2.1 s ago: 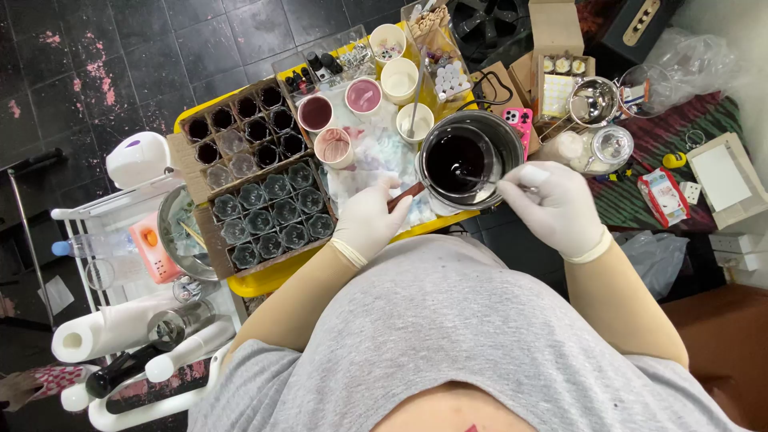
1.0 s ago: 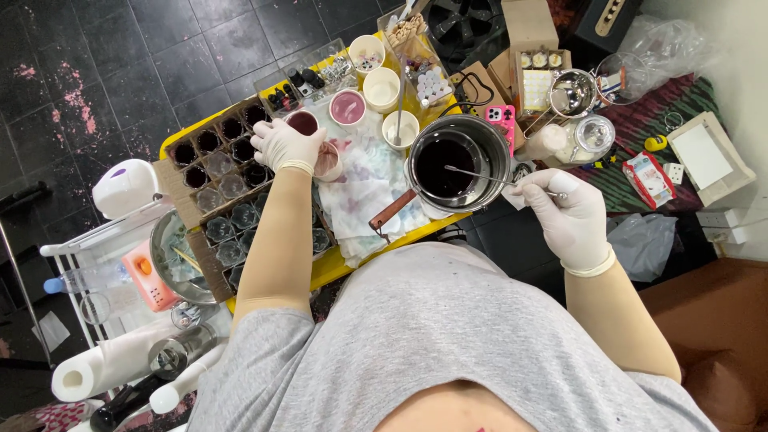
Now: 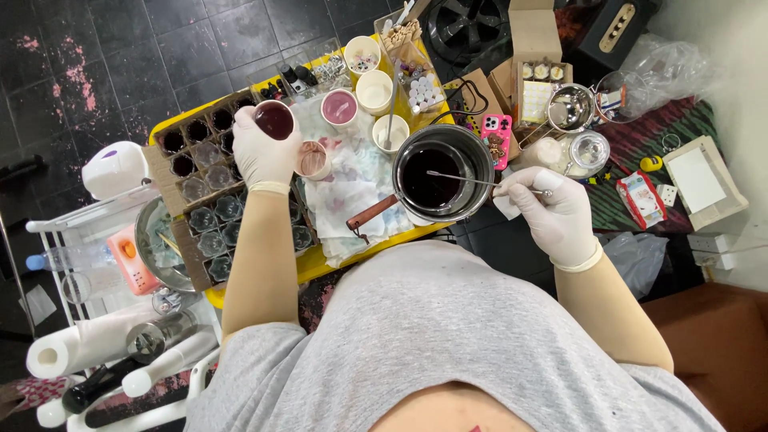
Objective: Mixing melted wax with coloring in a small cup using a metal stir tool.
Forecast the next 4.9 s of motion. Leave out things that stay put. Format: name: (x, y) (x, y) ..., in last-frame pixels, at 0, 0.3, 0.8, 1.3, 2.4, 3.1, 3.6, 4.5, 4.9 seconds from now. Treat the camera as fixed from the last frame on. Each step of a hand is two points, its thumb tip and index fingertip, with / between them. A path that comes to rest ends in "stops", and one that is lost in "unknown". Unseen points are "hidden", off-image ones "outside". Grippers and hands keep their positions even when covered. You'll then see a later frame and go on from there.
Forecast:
paper cup of dark red wax: (274, 121) (274, 156) (354, 199) (409, 217) (415, 222) (418, 215) (413, 210) (413, 202) (403, 189)
long metal stir tool: (488, 184) (483, 169) (524, 153) (459, 187) (450, 164) (471, 167) (484, 187) (483, 209) (470, 183)
left hand: (294, 118)/(256, 110) (305, 154)/(261, 135) (382, 209)/(343, 175) (429, 238)/(404, 186) (434, 243)/(412, 192) (438, 236)/(415, 186) (434, 230)/(408, 183) (435, 218)/(405, 176) (419, 208)/(398, 168)
right hand: (511, 188)/(503, 190) (507, 163)/(500, 165) (600, 146)/(566, 140) (479, 175)/(479, 182) (459, 145)/(460, 152) (496, 141)/(495, 162) (503, 169)/(507, 191) (490, 202)/(501, 211) (484, 176)/(486, 186)

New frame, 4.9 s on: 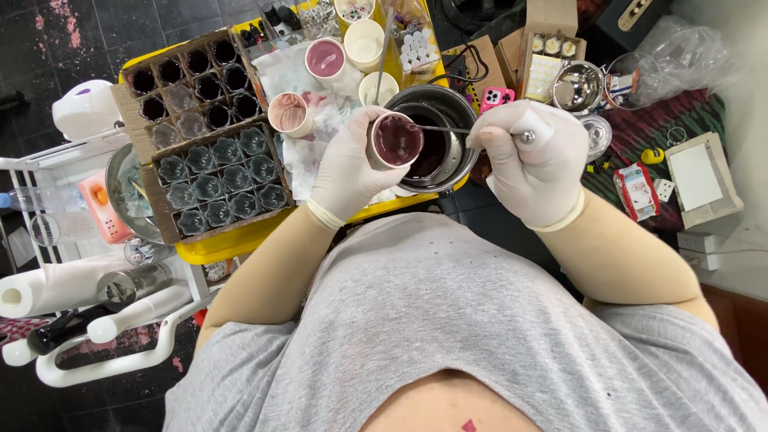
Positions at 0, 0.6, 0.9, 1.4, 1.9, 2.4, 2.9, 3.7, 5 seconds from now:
paper cup of dark red wax: (395, 140) (386, 130) (391, 137) (400, 129) (397, 133) (394, 131) (375, 118) (380, 123) (380, 127)
long metal stir tool: (464, 132) (465, 137) (474, 145) (477, 139) (465, 135) (463, 135) (449, 161) (440, 156) (419, 164)
left hand: (411, 165)/(392, 121) (381, 161)/(400, 104) (379, 164)/(406, 113) (405, 163)/(404, 107) (402, 121)/(400, 110) (394, 101)/(389, 103) (363, 79)/(375, 93) (369, 83)/(380, 96) (368, 82)/(382, 100)
right hand: (479, 124)/(481, 137) (502, 133)/(484, 139) (522, 146)/(495, 147) (529, 131)/(495, 139) (515, 123)/(487, 134) (514, 123)/(485, 136) (496, 198)/(477, 187) (466, 186)/(456, 176) (425, 200)/(431, 189)

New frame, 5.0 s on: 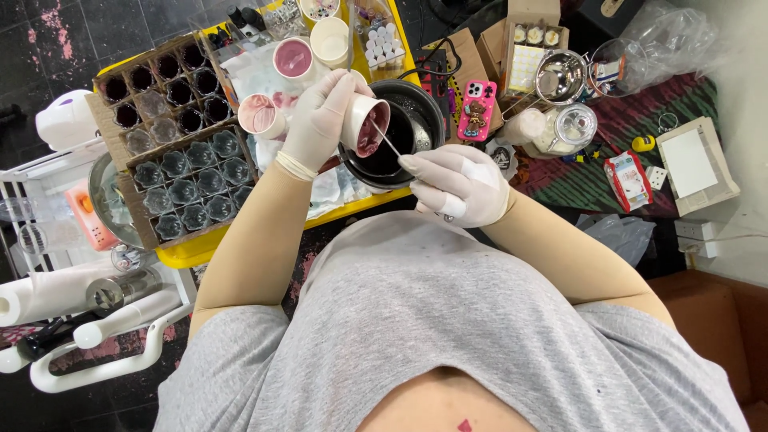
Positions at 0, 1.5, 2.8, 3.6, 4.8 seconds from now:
long metal stir tool: (403, 160) (418, 139) (403, 165) (397, 178) (412, 147)
left hand: (349, 79)/(364, 97) (360, 90)/(363, 92) (342, 79)/(351, 92) (355, 83)/(357, 86) (355, 84)/(356, 89)
right hand: (411, 196)/(416, 185) (426, 144)/(425, 150) (437, 182)/(428, 194) (417, 220)/(419, 208) (427, 184)/(434, 176)

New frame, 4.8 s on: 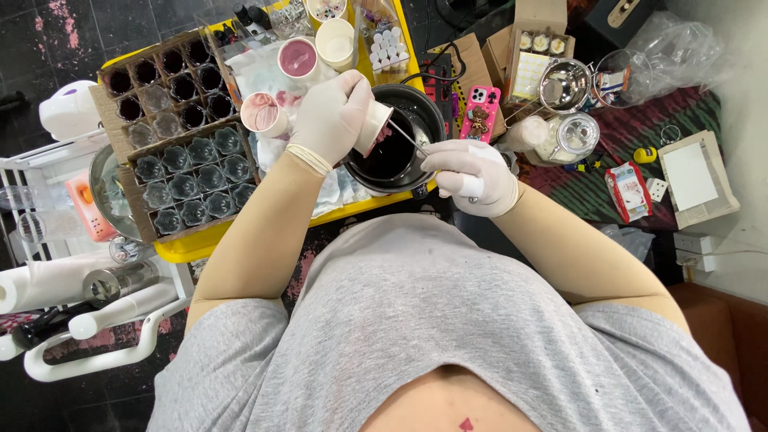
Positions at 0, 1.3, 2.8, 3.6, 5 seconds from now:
long metal stir tool: (421, 149) (435, 139) (431, 149) (428, 168) (423, 152)
left hand: (366, 84)/(366, 90) (347, 77)/(360, 91) (372, 95)/(376, 106) (370, 91)/(376, 99) (351, 81)/(362, 96)
right hand: (434, 186)/(442, 178) (475, 141)/(456, 150) (456, 171)/(444, 175) (442, 202)/(445, 197) (443, 195)/(441, 186)

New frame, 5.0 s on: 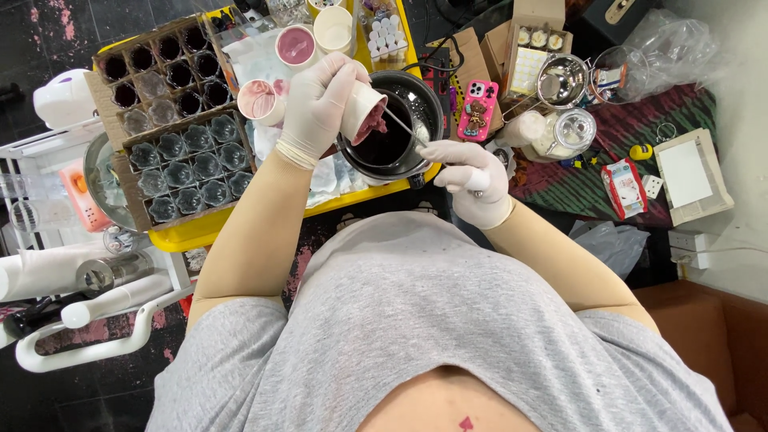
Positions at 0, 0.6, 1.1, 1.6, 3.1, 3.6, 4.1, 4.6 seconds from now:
long metal stir tool: (424, 144) (435, 132) (394, 176) (406, 164) (420, 158) (435, 147) (435, 136) (463, 115)
left hand: (351, 70)/(362, 85) (354, 72)/(365, 86) (360, 76)/(365, 87) (362, 70)/(362, 75) (379, 90)/(376, 89) (364, 72)/(367, 72) (347, 71)/(360, 77) (328, 61)/(349, 73)
right hand: (444, 187)/(442, 179) (469, 157)/(453, 158) (413, 220)/(414, 206) (431, 206)/(427, 197) (442, 175)/(439, 182) (443, 155)/(438, 157) (439, 148)/(435, 142) (502, 97)/(485, 100)

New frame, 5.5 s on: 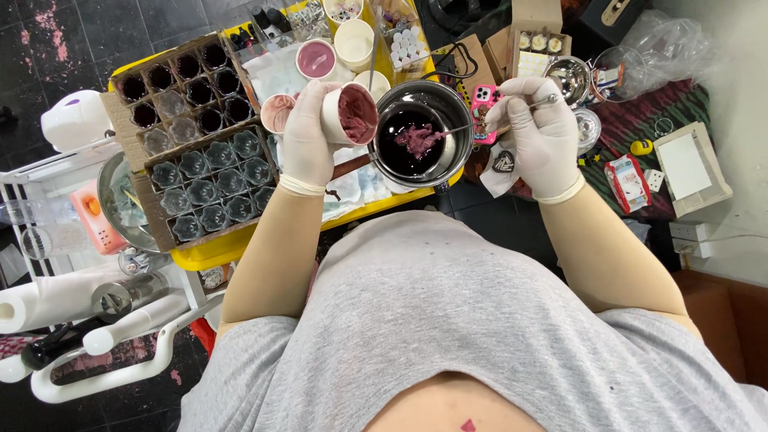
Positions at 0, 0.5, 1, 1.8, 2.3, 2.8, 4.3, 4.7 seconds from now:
paper cup of dark red wax: (349, 115) (347, 116) (349, 117) (344, 115) (345, 121) (354, 119) (353, 86) (361, 109)
long metal stir tool: (486, 120) (503, 109) (474, 112) (508, 72) (481, 108) (467, 100) (509, 100) (503, 79)
left hand: (317, 86)/(342, 85) (311, 85)/(337, 86) (311, 85)/(341, 88) (306, 84)/(334, 85) (308, 83)/(343, 91) (327, 87)/(350, 88) (316, 59)/(349, 62) (332, 80)/(368, 85)
right hand: (510, 101)/(506, 89) (522, 91)/(515, 80) (502, 73)/(493, 70) (544, 28)/(537, 27) (569, 97)/(528, 105) (536, 98)/(514, 88) (600, 69)/(563, 85) (603, 60)/(563, 73)

